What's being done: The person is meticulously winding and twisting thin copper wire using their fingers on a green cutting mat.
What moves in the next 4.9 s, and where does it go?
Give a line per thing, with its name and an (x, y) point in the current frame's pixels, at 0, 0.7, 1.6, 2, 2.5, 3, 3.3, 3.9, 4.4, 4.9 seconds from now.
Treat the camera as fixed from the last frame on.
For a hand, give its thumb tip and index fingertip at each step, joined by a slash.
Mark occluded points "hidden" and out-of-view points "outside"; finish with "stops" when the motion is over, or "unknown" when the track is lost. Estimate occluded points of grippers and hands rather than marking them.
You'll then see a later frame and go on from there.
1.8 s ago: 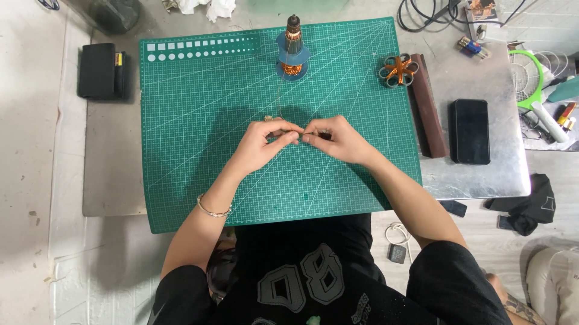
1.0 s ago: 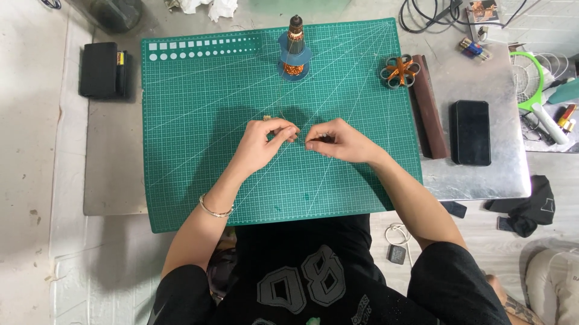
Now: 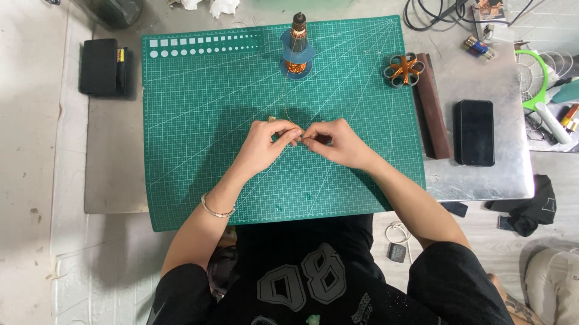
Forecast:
thin copper wire: (301, 135) (303, 133) (303, 137) (303, 140) (302, 140) (298, 134) (297, 136) (301, 134) (301, 127) (300, 121)
left hand: (296, 131)/(303, 134) (298, 130)/(304, 137) (299, 141)/(303, 142) (297, 147)/(302, 147) (294, 146)/(299, 148) (289, 144)/(293, 145) (295, 141)/(297, 143) (297, 139)/(298, 141) (288, 127)/(293, 131) (279, 119)/(283, 124)
right hand: (306, 143)/(301, 146) (306, 137)/(304, 146) (307, 137)/(306, 147) (308, 138)/(307, 148) (311, 136)/(309, 146) (318, 122)/(316, 126) (298, 142)/(301, 132) (305, 136)/(304, 138) (310, 129)/(310, 133) (318, 122)/(318, 128)

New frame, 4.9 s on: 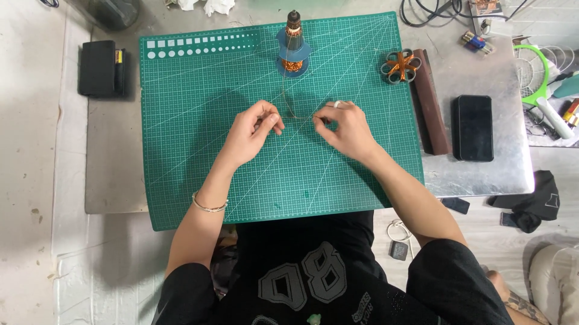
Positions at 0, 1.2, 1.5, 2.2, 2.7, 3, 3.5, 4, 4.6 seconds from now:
thin copper wire: (297, 118) (299, 125) stops
left hand: (276, 116)/(280, 121) (290, 120)/(285, 112) (292, 124)/(295, 118) (296, 128)/(300, 126) (295, 130)/(299, 128) stops
right hand: (315, 118)/(315, 125) (310, 123)/(306, 128) (311, 121)/(308, 126) (307, 126)/(306, 136) (301, 132)/(298, 136) (302, 135)/(297, 137) (301, 135)/(299, 143) stops

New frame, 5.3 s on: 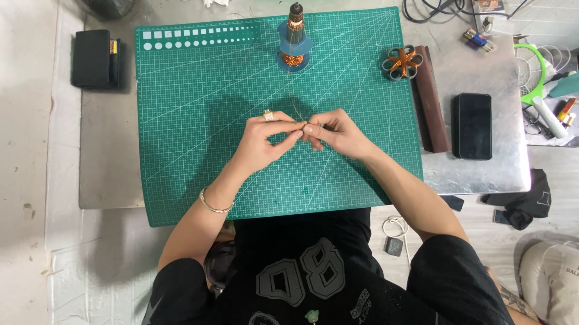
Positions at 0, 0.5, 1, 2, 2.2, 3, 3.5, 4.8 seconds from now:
left hand: (301, 131)/(307, 127) (305, 135)/(308, 128) (302, 133)/(303, 134) (299, 125)/(303, 130) (295, 123)/(300, 127) (295, 124)/(299, 130) (297, 127)/(301, 134) (299, 133)/(300, 141)
right hand: (302, 127)/(305, 143) (302, 129)/(309, 145) (305, 130)/(306, 145) (304, 133)/(304, 143) (305, 133)/(300, 129) (306, 131)/(302, 131) (305, 131)/(301, 134) (306, 133)/(303, 137)

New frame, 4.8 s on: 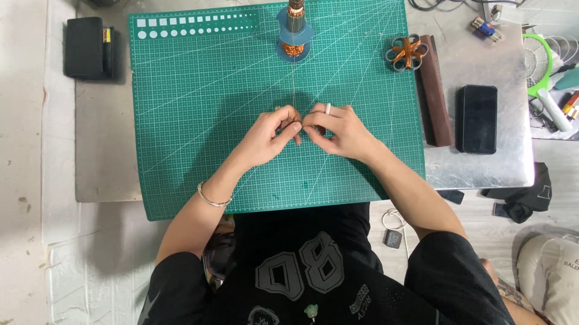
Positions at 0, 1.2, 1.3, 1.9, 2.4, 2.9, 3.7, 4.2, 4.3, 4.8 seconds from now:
thin copper wire: (301, 120) (304, 97) (303, 95) (298, 108) (300, 112) (299, 111) (283, 117) (292, 116) (296, 107) (295, 109)
left hand: (298, 126)/(300, 134) (281, 113)/(285, 121) (280, 107)/(281, 116) (292, 110)/(296, 113) (297, 115)/(300, 114) (297, 112)/(298, 109) (270, 92)/(274, 96) (285, 105)/(288, 107) (291, 112)/(294, 113) (292, 115)/(295, 114)
right hand: (306, 126)/(302, 129) (355, 78)/(352, 83) (366, 70)/(366, 75) (299, 126)/(299, 120) (299, 122)/(299, 118) (302, 121)/(298, 118) (296, 130)/(293, 130) (300, 125)/(299, 124) (303, 118)/(301, 112) (299, 113)/(297, 112)

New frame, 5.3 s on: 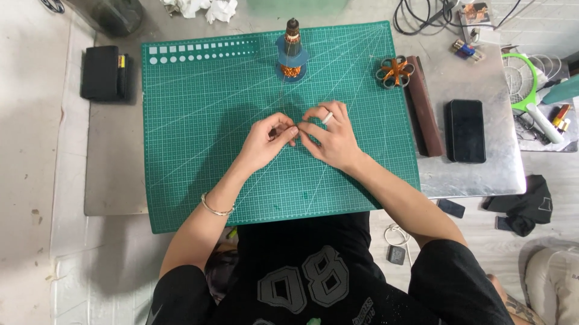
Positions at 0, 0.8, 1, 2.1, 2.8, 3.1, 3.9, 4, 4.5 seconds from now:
thin copper wire: (297, 125) (298, 128) (297, 130) (301, 128) (306, 121) (308, 119) (297, 131) stops
left hand: (295, 131)/(297, 130) (298, 136)/(300, 140) (297, 136)/(300, 142) (291, 139)/(293, 148) (288, 138)/(290, 147) (288, 139)/(288, 148) (295, 141)/(295, 147) (295, 140)/(296, 147) (299, 143)/(300, 151)
right hand: (299, 128)/(300, 129) (301, 129)/(299, 131) (300, 131)/(298, 135) (316, 117)/(313, 121) (341, 96)/(340, 100) (353, 87)/(350, 92) (303, 136)/(299, 136) stops

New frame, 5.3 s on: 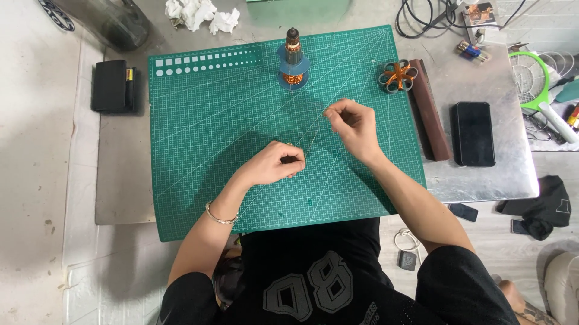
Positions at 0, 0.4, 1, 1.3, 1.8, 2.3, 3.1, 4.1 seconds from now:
thin copper wire: (313, 140) (319, 134) (300, 135) (300, 134) (300, 132) (301, 132) (296, 144) (300, 138)
left hand: (301, 165)/(301, 174) (292, 154)/(295, 164) (296, 136)/(299, 135) (298, 135)/(302, 134) (298, 135)/(300, 133) (297, 139)/(299, 132) (294, 134)/(299, 136) (297, 138)/(301, 139)
right hand: (327, 111)/(324, 119) (338, 103)/(333, 111) (305, 139)/(297, 142) (303, 140)/(296, 142) (303, 138)/(296, 139) (305, 136)/(298, 136) (301, 150)/(298, 153) (306, 143)/(300, 148)

